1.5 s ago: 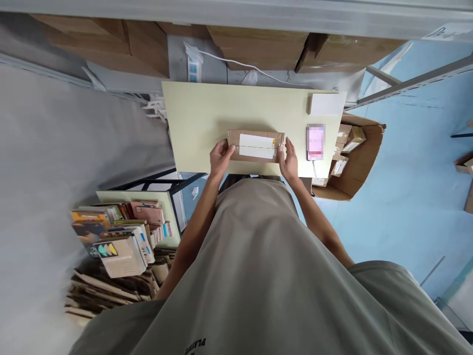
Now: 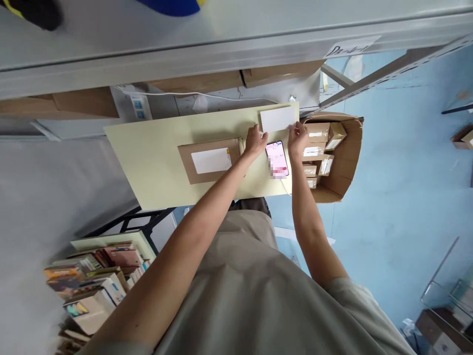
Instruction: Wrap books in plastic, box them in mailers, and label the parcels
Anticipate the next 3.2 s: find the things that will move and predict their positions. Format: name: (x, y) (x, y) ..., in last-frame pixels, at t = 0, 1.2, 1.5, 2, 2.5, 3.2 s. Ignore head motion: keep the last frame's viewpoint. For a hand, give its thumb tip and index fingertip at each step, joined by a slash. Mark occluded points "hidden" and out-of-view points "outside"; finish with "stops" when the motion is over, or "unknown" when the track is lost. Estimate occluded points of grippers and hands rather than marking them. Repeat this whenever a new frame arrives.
white label with yellow corner: (277, 118) (278, 117) (309, 110) (305, 112) (280, 133) (210, 192)
left hand: (266, 133)/(265, 128) (285, 135)/(288, 126) (298, 135)/(299, 117) (299, 133)/(298, 112) (294, 131)/(295, 117) (202, 220)/(202, 216)

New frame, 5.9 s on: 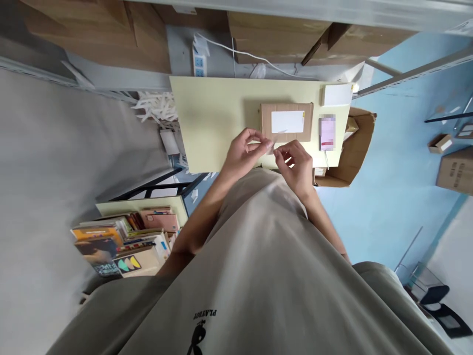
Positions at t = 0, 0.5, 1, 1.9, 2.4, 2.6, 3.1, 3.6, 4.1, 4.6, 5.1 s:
white label with yellow corner: (276, 144) (306, 131) (298, 133) (289, 134) (280, 121) (280, 121) (281, 120) (281, 120) (278, 120) (282, 120) (284, 119)
left hand: (277, 141)/(262, 142) (297, 131)/(286, 139) (294, 128)/(283, 137) (273, 130)/(266, 138) (267, 118)/(263, 123) (267, 118)/(263, 123) (268, 119)/(264, 123) (269, 118)/(266, 123) (268, 119)/(266, 123) (267, 121)/(267, 124) (267, 129)/(267, 125)
right hand: (274, 148)/(276, 157) (295, 151)/(294, 149) (315, 136)/(312, 140) (311, 132)/(307, 139) (297, 120)/(295, 126) (298, 120)/(295, 125) (300, 121)/(296, 124) (292, 119)/(292, 123) (275, 116)/(278, 122) (272, 117)/(273, 120) (275, 127)/(274, 129)

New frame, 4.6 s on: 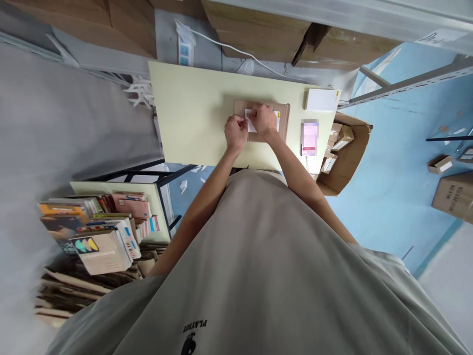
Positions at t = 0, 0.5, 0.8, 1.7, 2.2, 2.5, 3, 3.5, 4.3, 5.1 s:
small brown cardboard parcel: (262, 120) (262, 120) (262, 120) (262, 120) (259, 145) (258, 151) (278, 169) (334, 171) (342, 157) (342, 157)
left hand: (246, 121)/(244, 123) (245, 128)/(244, 125) (247, 129)/(244, 125) (236, 150)/(237, 141) (232, 144)/(230, 141) (233, 149)/(230, 145) (273, 163)/(267, 159) (372, 180)/(376, 176) (338, 184)/(336, 181) (162, 238)/(168, 233)
right hand: (250, 116)/(251, 120) (253, 127)/(252, 129) (249, 117)/(250, 120) (277, 147)/(280, 140) (278, 149)/(281, 152) (276, 156)/(277, 155) (316, 189)/(309, 185) (370, 202)/(364, 194) (361, 189)/(355, 185) (186, 208)/(192, 198)

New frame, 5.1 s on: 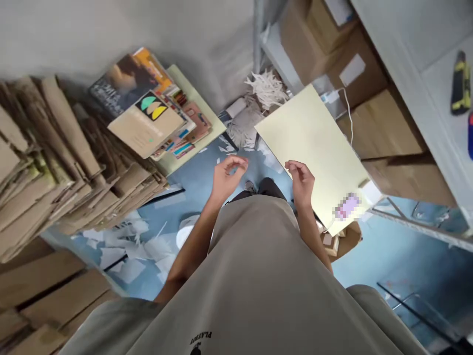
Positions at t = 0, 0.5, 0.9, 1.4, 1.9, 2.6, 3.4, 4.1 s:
tan book with colorful semicircles: (146, 123) (146, 123) (148, 130) (149, 131) (142, 129) (287, 111) (359, 137) (363, 136)
left hand: (247, 165)/(246, 167) (136, 134)/(135, 141) (133, 143)/(130, 147) (136, 149)/(125, 145) (109, 129)/(130, 135) (275, 135)/(271, 123) (354, 136)/(340, 134) (355, 129)/(337, 134)
right hand: (292, 164)/(288, 164) (189, 115)/(197, 122) (175, 121)/(176, 120) (172, 122)/(176, 120) (165, 118)/(182, 118) (305, 120)/(319, 108) (375, 149)/(375, 140) (379, 144)/(360, 143)

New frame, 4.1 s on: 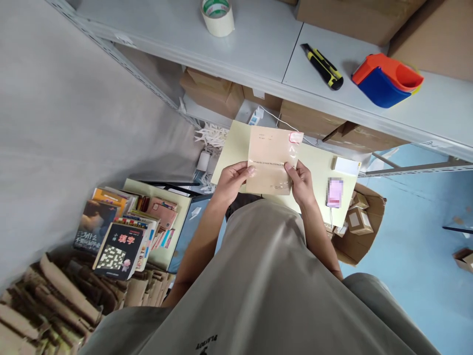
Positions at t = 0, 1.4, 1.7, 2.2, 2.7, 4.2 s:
tan book with colorful semicircles: (273, 161) (267, 161) (276, 153) (270, 170) (270, 170) (284, 154)
left hand: (256, 166)/(259, 165) (256, 165)/(254, 164) (273, 174)/(270, 168) (256, 181)/(255, 173) (252, 164)/(248, 164) unknown
right hand: (285, 163)/(280, 161) (287, 164)/(285, 149) (273, 170)/(273, 166) (282, 172)/(278, 169) (286, 175)/(282, 164) (314, 155)/(300, 151)

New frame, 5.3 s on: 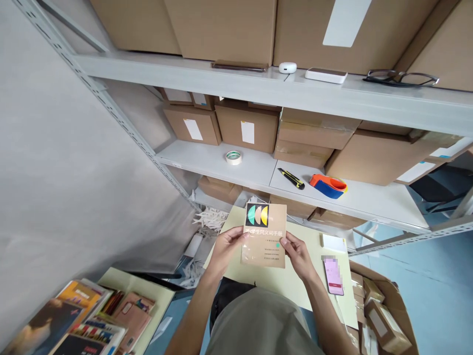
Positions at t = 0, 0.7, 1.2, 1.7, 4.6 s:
tan book with colorful semicircles: (265, 235) (268, 231) (254, 235) (244, 226) (244, 220)
white plastic foam wrapping sheet: hidden hidden (201, 243) (201, 243) (190, 238)
left hand: (251, 232)/(252, 229) (251, 233)/(246, 226) (240, 240)/(241, 234) (237, 236)/(239, 229) (207, 254)/(210, 253)
right hand: (281, 238)/(270, 235) (276, 236)/(272, 228) (264, 237)/(261, 236) unknown

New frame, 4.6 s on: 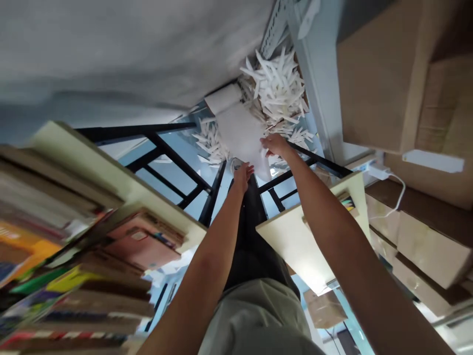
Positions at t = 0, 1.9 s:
white plastic foam wrapping sheet: (242, 135) outside
left hand: (247, 163)/(251, 166) (362, 320)/(360, 310)
right hand: (254, 141)/(263, 147) (411, 350)/(408, 327)

